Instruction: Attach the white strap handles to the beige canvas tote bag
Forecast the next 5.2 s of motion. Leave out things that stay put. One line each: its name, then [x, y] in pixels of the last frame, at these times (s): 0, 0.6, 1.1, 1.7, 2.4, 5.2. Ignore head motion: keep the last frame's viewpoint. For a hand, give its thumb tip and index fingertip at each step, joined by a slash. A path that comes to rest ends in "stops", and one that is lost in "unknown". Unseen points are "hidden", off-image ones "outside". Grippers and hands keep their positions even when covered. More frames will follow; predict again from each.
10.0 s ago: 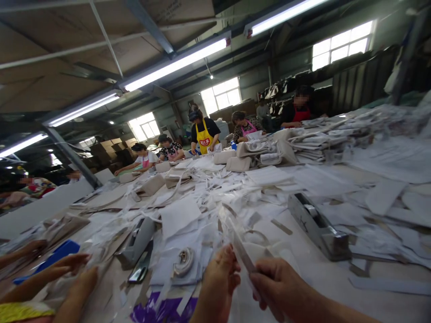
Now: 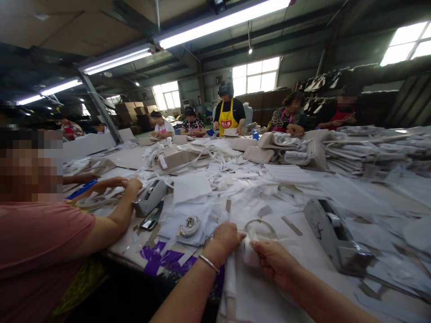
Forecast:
white strap handle: [249, 247] [242, 254] [266, 271] [259, 271] [255, 265] [248, 255]
left hand: [243, 234]/[237, 234] [237, 269]/[227, 280] [255, 293]/[253, 291] [249, 294]/[242, 268] [253, 284]/[253, 270] [251, 260]/[247, 279]
right hand: [250, 241]/[257, 248] [249, 250]/[256, 258] [258, 258]/[260, 266] [256, 278]/[248, 274] [250, 276]/[249, 276] unknown

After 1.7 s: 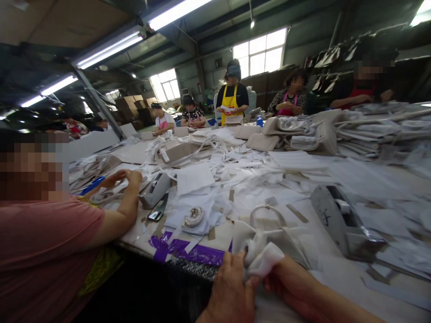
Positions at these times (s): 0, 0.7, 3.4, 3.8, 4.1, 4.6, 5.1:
white strap handle: [261, 258] [257, 254] [250, 244] [248, 242] [248, 243] [251, 246] [249, 247]
left hand: [251, 280]/[244, 255] [255, 271]/[255, 258] [253, 249]/[249, 266] [248, 247]/[248, 269] [248, 246]/[249, 262] [255, 252]/[256, 265] [252, 255]/[253, 270]

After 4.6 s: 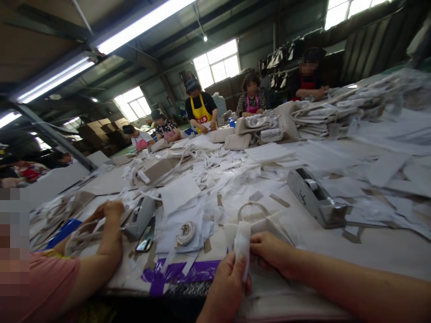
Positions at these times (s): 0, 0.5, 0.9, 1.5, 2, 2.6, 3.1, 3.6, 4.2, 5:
white strap handle: [242, 249] [239, 250] [238, 250] [240, 252] [243, 251] [249, 262] [245, 264] [241, 251] [240, 254] [239, 266]
left hand: [245, 254]/[250, 266] [242, 258]/[248, 273] [240, 256]/[248, 271] [239, 260]/[247, 275] [242, 263]/[246, 274] [250, 273]/[250, 281] [246, 268]/[246, 280] [236, 260]/[243, 275] [242, 262]/[245, 281] [250, 270]/[249, 287]

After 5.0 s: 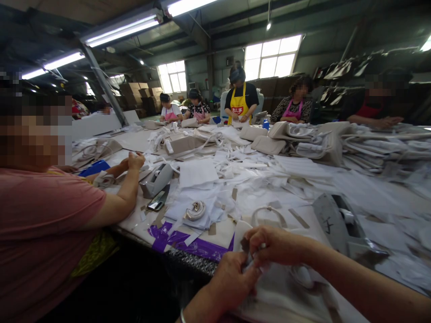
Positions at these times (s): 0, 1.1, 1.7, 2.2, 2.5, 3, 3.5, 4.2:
left hand: [266, 267]/[256, 281] [264, 269]/[259, 281] [262, 275]/[264, 268] [261, 271]/[259, 283] [263, 270]/[258, 284] [263, 273]/[259, 280] [262, 273]/[259, 283] [266, 268]/[260, 281]
right hand: [256, 264]/[256, 266] [262, 256]/[252, 249] [248, 251]/[253, 258] [250, 250]/[245, 256] [256, 264]/[247, 262] [258, 262]/[259, 265] [255, 266]/[256, 268] [255, 280]/[255, 273]

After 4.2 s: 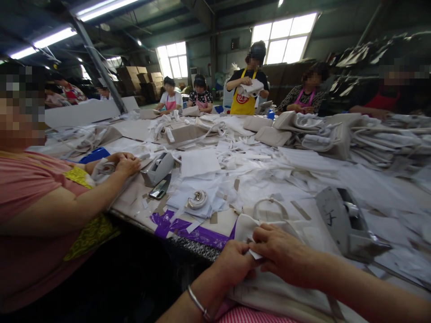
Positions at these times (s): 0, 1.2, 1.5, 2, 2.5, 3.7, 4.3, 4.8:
white strap handle: [254, 251] [263, 241] [263, 239] [264, 237] [265, 234] [261, 238] stops
small white paper strip: [255, 255] [258, 246] [258, 244] [259, 242] [259, 240] [258, 243] stops
piece of clear tape: hidden hidden hidden [391, 243] [359, 259] hidden hidden hidden
left hand: [268, 257]/[262, 269] [263, 248]/[258, 257] unknown
right hand: [257, 268]/[257, 261] [351, 225]/[343, 210] [395, 223]/[387, 231] [400, 247]/[392, 253] [362, 262]/[361, 272] [258, 243]/[269, 260] [263, 252]/[272, 266] [268, 254]/[272, 265]

